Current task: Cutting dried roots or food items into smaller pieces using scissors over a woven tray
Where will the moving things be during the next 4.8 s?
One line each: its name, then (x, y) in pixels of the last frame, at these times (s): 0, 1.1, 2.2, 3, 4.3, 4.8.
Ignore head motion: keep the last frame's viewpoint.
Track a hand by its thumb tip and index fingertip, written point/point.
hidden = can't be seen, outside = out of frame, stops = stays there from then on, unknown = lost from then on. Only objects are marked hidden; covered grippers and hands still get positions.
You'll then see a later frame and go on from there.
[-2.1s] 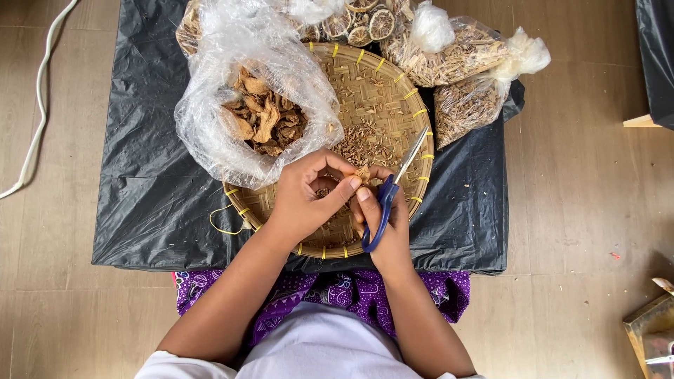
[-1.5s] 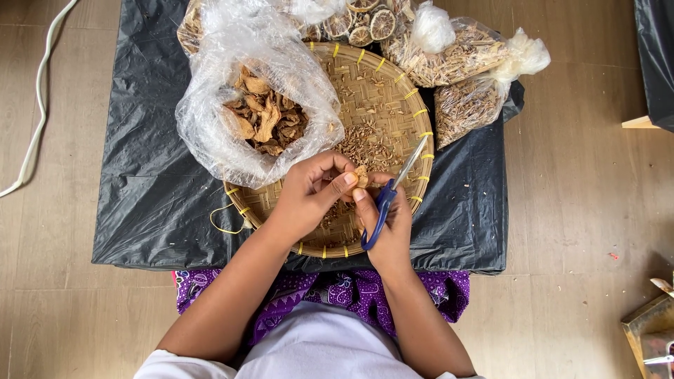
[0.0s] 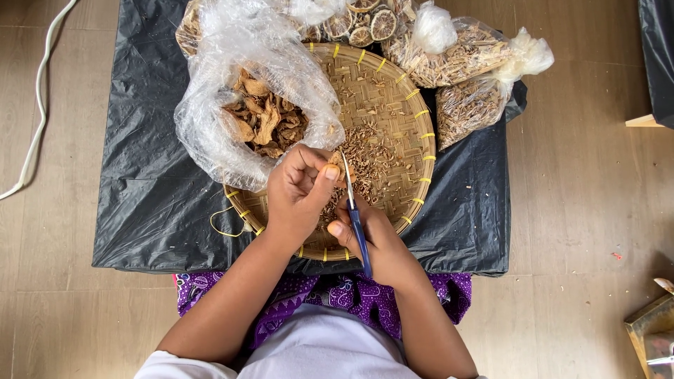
tan dried root slice: (336, 163) (356, 156) (348, 164) stops
left hand: (336, 168)/(332, 173) (351, 158)/(345, 166) (347, 170)/(339, 172) (341, 167)/(333, 170) (340, 168)/(330, 173) (345, 169)/(336, 175)
right hand: (333, 218)/(340, 225) (337, 226)/(337, 204) (345, 226)/(343, 225) (326, 233)/(336, 221) (336, 219)/(339, 223) (336, 213)/(340, 217)

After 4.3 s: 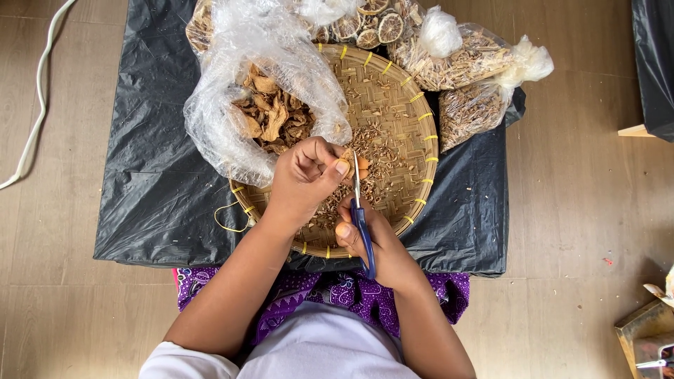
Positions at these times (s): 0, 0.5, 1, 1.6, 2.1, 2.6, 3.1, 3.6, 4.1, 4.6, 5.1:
left hand: (344, 168)/(335, 173) (350, 169)/(340, 174) (352, 172)/(342, 176) (350, 162)/(339, 169) (345, 160)/(341, 169) (349, 165)/(342, 172) (346, 167)/(338, 173) (352, 172)/(342, 180) (349, 172)/(339, 179) (350, 170)/(341, 173) (341, 161)/(333, 153)
right hand: (340, 218)/(342, 222) (340, 212)/(344, 216) (348, 218)/(345, 216) (329, 227)/(335, 217) (330, 206)/(339, 214) (333, 225)/(339, 218) (335, 215)/(344, 220) (336, 215)/(345, 220) (333, 212)/(342, 219) (338, 220)/(342, 219) (328, 221)/(335, 215)

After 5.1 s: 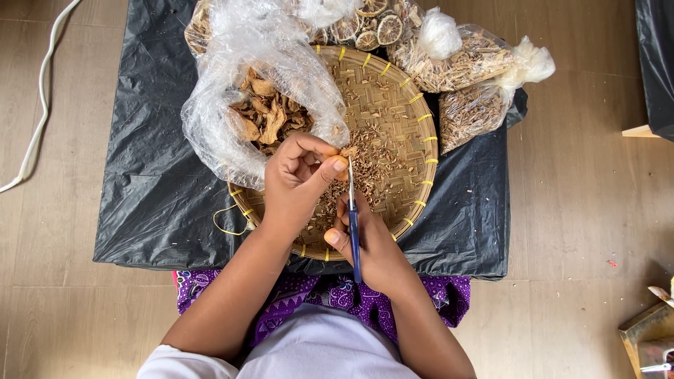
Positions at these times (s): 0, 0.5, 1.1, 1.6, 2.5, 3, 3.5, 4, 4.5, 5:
tan dried root slice: (347, 154) (351, 156) (353, 167) (349, 166) (354, 169) (357, 175) (351, 168) (352, 178) (350, 176) (351, 172)
left hand: (341, 161)/(333, 153) (343, 166)/(338, 158) (347, 175)/(338, 169) (346, 171)/(335, 167) (348, 177)/(340, 172) (354, 184)/(344, 176) (352, 174)/(342, 160) (347, 180)/(344, 170) (346, 180)/(344, 168) (346, 175)/(342, 165)
right hand: (328, 222)/(335, 215) (331, 220)/(338, 222) (328, 223)/(343, 214) (334, 225)/(341, 220) (337, 220)/(346, 208) (344, 223)/(344, 223) (339, 213)/(343, 219) (333, 232)/(337, 221) (336, 220)/(337, 218) (329, 229)/(340, 213)

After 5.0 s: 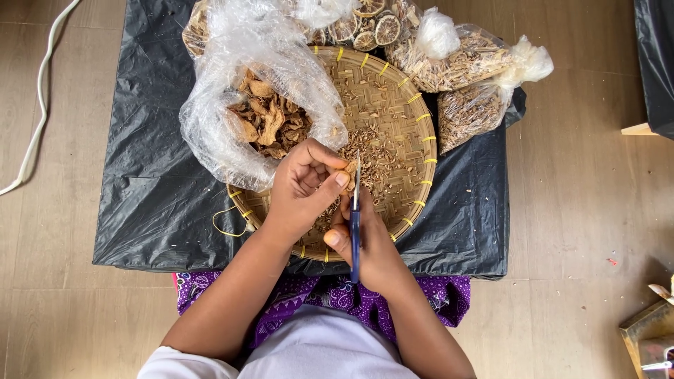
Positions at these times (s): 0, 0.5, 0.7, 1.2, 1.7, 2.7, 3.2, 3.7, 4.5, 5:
right hand: (328, 230)/(339, 213) (344, 219)/(347, 228) (343, 225)/(342, 224) (332, 227)/(332, 208) (347, 221)/(344, 226) (318, 229)/(341, 207) (325, 237)/(337, 213) (339, 233)/(336, 209) (355, 242)/(340, 214) (352, 241)/(341, 219)

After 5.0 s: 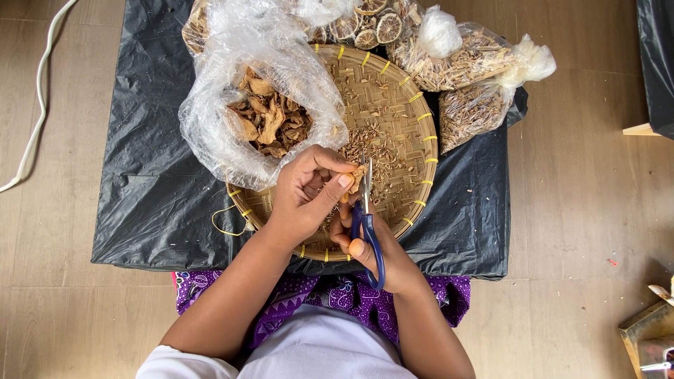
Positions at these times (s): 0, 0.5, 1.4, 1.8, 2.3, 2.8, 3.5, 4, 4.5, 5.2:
tan dried root slice: (355, 179) (353, 171) (350, 169) (350, 167) (346, 166) (352, 172) (354, 176) (350, 172) (349, 170) (355, 179)
left hand: (347, 175)/(349, 168) (343, 172)/(345, 166) (343, 169)/(342, 163) (343, 168)/(342, 161) (339, 166)/(338, 159) (344, 172)/(343, 164) (346, 178)/(347, 169) (343, 172)/(345, 166) (341, 169)/(343, 162) (351, 181)/(350, 171)
right hand: (352, 241)/(341, 218) (351, 218)/(349, 227) (340, 230)/(335, 208) (347, 218)/(344, 223) (348, 217)/(341, 221) (349, 216)/(345, 220) (340, 232)/(333, 221) (347, 222)/(349, 223) (347, 216)/(347, 224) (337, 231)/(334, 216)

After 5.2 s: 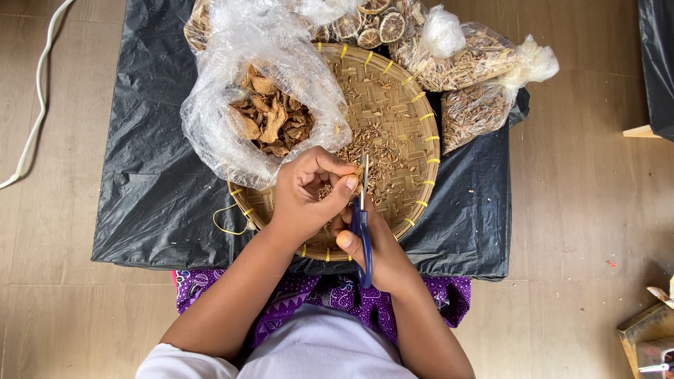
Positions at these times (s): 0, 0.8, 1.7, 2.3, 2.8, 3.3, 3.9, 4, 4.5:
tan dried root slice: (356, 178) (351, 179) (355, 182) (354, 167) (352, 169) (355, 175) (346, 162) (348, 163) (349, 170)
left hand: (352, 180)/(351, 170) (345, 176)/(347, 169) (350, 179)/(354, 172) (349, 169)/(348, 160) (358, 183)/(354, 156) (360, 191)/(356, 168) (345, 166)/(352, 152) (345, 168)/(351, 156) (345, 172)/(341, 163)
right hand: (338, 230)/(335, 215) (335, 238)/(332, 217) (344, 225)/(346, 223) (347, 223)/(342, 216) (341, 228)/(333, 209) (349, 222)/(341, 212) (352, 221)/(349, 226) (353, 223)/(348, 224) (336, 237)/(333, 213)

